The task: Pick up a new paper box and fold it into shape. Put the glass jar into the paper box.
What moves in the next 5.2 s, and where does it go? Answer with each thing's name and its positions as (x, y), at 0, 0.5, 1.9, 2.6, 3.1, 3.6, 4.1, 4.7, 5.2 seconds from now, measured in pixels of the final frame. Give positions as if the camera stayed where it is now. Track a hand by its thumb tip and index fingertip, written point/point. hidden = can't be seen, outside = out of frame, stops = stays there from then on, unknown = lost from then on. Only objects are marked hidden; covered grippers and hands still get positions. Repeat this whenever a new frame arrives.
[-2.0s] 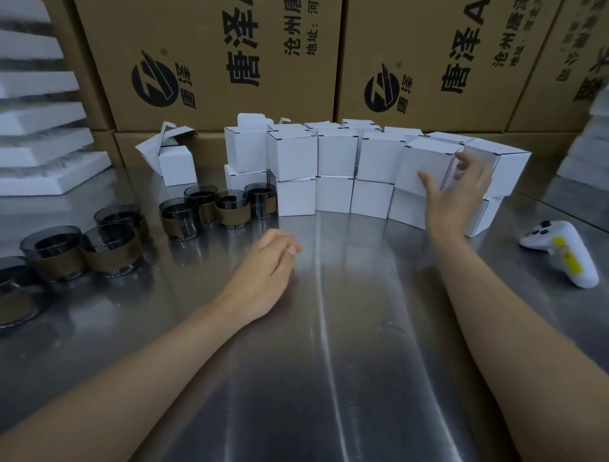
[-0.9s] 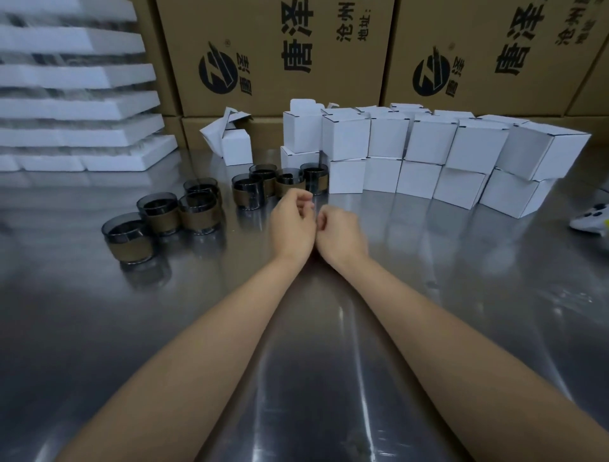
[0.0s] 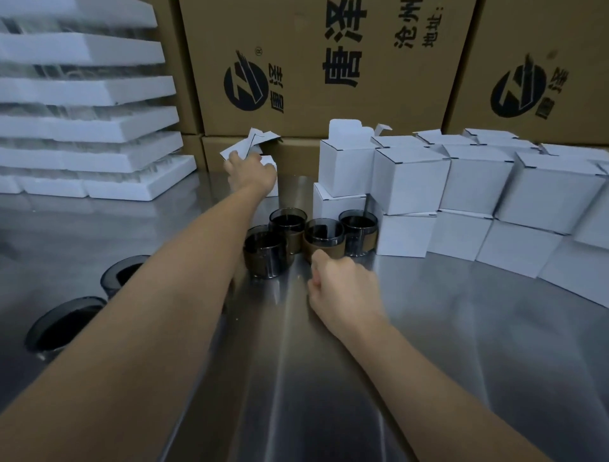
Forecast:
white paper box: (266, 175) (248, 132) (388, 316) (370, 311) (378, 317) (384, 324) (377, 323) (409, 344) (411, 336)
dark glass jar with brown band: (65, 329) (65, 329) (65, 329) (65, 329) (65, 329) (65, 329) (65, 329) (65, 329) (179, 336)
left hand: (265, 163)/(257, 157) (251, 126)/(238, 116) (336, 271)/(336, 231) (304, 272)/(306, 241) (331, 284)/(354, 278) (374, 285)/(361, 263) (407, 337)/(355, 254) (423, 360)/(377, 264) (418, 353)/(378, 266)
right hand: (315, 271)/(318, 269) (315, 262)/(320, 263) (461, 287)/(452, 271) (389, 297)/(395, 291) (444, 308)/(423, 251) (438, 325)/(407, 303) (480, 310)/(460, 262) (68, 428)/(27, 348) (143, 351)/(158, 347)

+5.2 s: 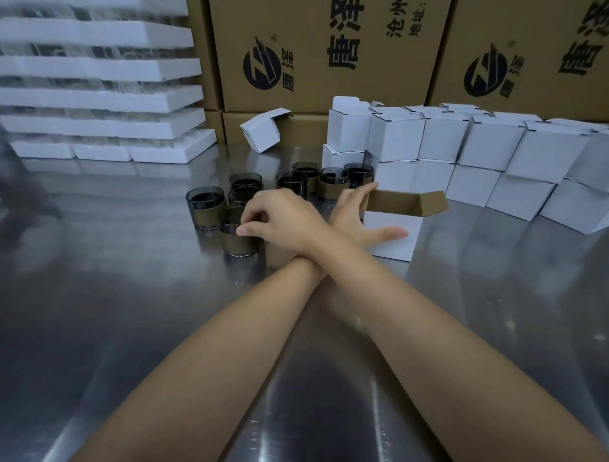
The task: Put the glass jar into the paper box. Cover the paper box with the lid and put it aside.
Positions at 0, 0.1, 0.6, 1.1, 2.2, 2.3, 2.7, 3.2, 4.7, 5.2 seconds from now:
white paper box: (394, 227) (395, 220) (385, 228) (377, 224) (378, 223) (379, 223) (380, 224) (381, 224) (383, 218) (457, 195)
dark glass jar with brown band: (241, 234) (263, 214) (404, 184) (376, 202) hidden hidden hidden hidden hidden hidden
left hand: (398, 232)/(373, 187) (371, 238)/(358, 209) (403, 228)/(364, 181) (400, 223)/(353, 177) (330, 194)/(339, 190) (344, 195)/(357, 191) (367, 199)/(384, 199) (370, 195)/(378, 178) (370, 199)/(367, 179) (368, 197)/(358, 184)
right hand: (234, 224)/(240, 226) (259, 201)/(261, 205) (411, 166)/(418, 169) (380, 201)/(388, 209) (399, 199)/(408, 181) (398, 199)/(407, 183) (398, 200)/(406, 181) (401, 195)/(400, 184) (382, 225)/(392, 194) (444, 194)/(432, 180)

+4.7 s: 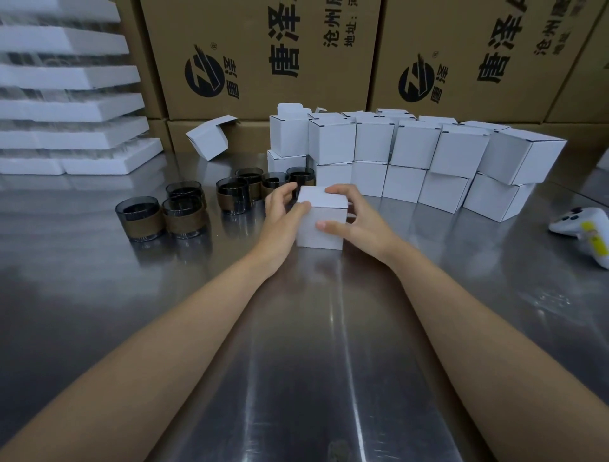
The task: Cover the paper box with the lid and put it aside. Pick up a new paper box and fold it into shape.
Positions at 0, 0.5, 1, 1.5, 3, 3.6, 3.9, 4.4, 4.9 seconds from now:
white paper box: (322, 218) (386, 193) (403, 193) stops
white paper box: (207, 139) (207, 139) (207, 139) (207, 139) (207, 135) (241, 87) (288, 156) (320, 219) (318, 215)
left hand: (304, 201)/(300, 182) (303, 199)/(295, 187) (301, 205)/(307, 196) (301, 217)/(308, 202) (232, 138)/(224, 130) (226, 77)/(209, 73) (291, 150)/(260, 143) (314, 192)/(296, 184) (278, 196)/(286, 185)
right hand: (316, 226)/(325, 195) (371, 192)/(360, 180) (375, 212)/(377, 201) (316, 215)/(318, 207) (258, 217)/(263, 213) (259, 201)/(262, 201) (334, 193)/(334, 195) (328, 190)/(341, 176) (355, 191)/(340, 219)

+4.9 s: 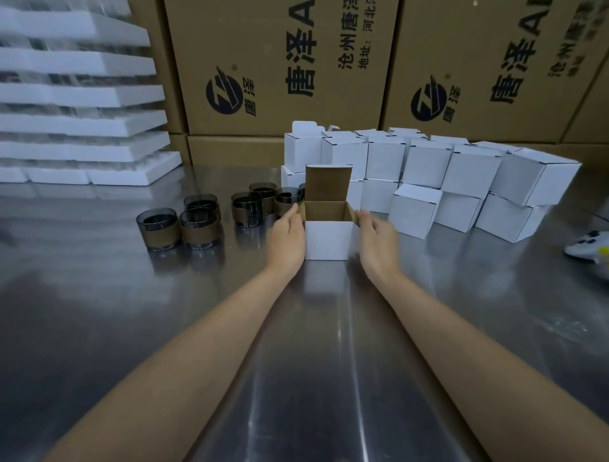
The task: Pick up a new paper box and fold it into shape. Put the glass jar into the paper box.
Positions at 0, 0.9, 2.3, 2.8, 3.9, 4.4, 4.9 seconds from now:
white paper box: (328, 231) (329, 235) (341, 225) (353, 215) (326, 242) stops
dark glass jar with brown band: (287, 200) (287, 200) (291, 202) (301, 217) (333, 191) (334, 212) (331, 218)
left hand: (291, 211)/(298, 200) (306, 218)/(323, 225) (287, 218)/(288, 193) (314, 231)/(291, 189) (340, 209)/(340, 155) (341, 213)/(329, 196) (338, 215)/(332, 209)
right hand: (366, 208)/(350, 236) (341, 216)/(346, 190) (336, 227)/(371, 201) (351, 213)/(385, 199) (322, 242)/(350, 202) (322, 243)/(347, 206) (322, 244)/(346, 210)

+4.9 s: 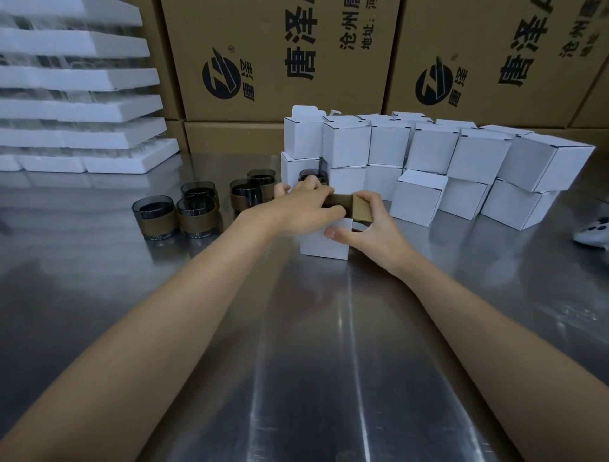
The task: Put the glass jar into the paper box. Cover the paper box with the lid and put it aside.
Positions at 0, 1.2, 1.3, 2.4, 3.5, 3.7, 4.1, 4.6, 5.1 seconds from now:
white paper box: (326, 233) (327, 225) (328, 225) (334, 225) (347, 207) (351, 202) (362, 193) (372, 191) (372, 188)
left hand: (341, 201)/(334, 195) (303, 182)/(331, 192) (306, 188)/(329, 194) (331, 193)/(334, 192) (330, 197)/(325, 180) (332, 215)/(343, 200) (315, 222)/(327, 201) (316, 222)/(330, 205) (313, 212)/(323, 207)
right hand: (324, 232)/(348, 196) (327, 227)/(333, 196) (326, 228)/(333, 197) (342, 206)/(341, 193) (376, 213)/(364, 190) (361, 221)/(346, 204) (336, 226)/(330, 205) (331, 223)/(338, 187) (331, 217)/(337, 216)

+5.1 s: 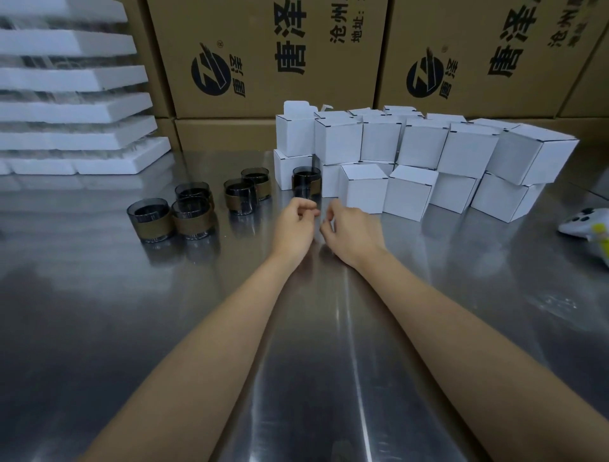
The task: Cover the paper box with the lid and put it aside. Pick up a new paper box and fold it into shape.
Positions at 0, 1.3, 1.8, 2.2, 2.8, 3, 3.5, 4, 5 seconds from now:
white paper box: hidden (305, 112) (300, 91) (300, 98) (315, 203) (310, 210) (309, 217) (321, 227) (314, 223)
left hand: (307, 212)/(316, 206) (301, 101)/(302, 101) (302, 65)/(304, 56) (281, 60)/(282, 35) (263, 173)/(278, 167) (265, 180)/(280, 182) (260, 196)/(268, 191) (292, 194)/(291, 191) (269, 195)/(276, 191)
right hand: (325, 216)/(331, 214) (279, 205)/(285, 207) (280, 202)/(283, 203) (304, 199)/(307, 201) (341, 206)/(347, 181) (314, 217)/(334, 182) (343, 200)/(344, 200) (335, 197)/(343, 201) (314, 219)/(324, 205)

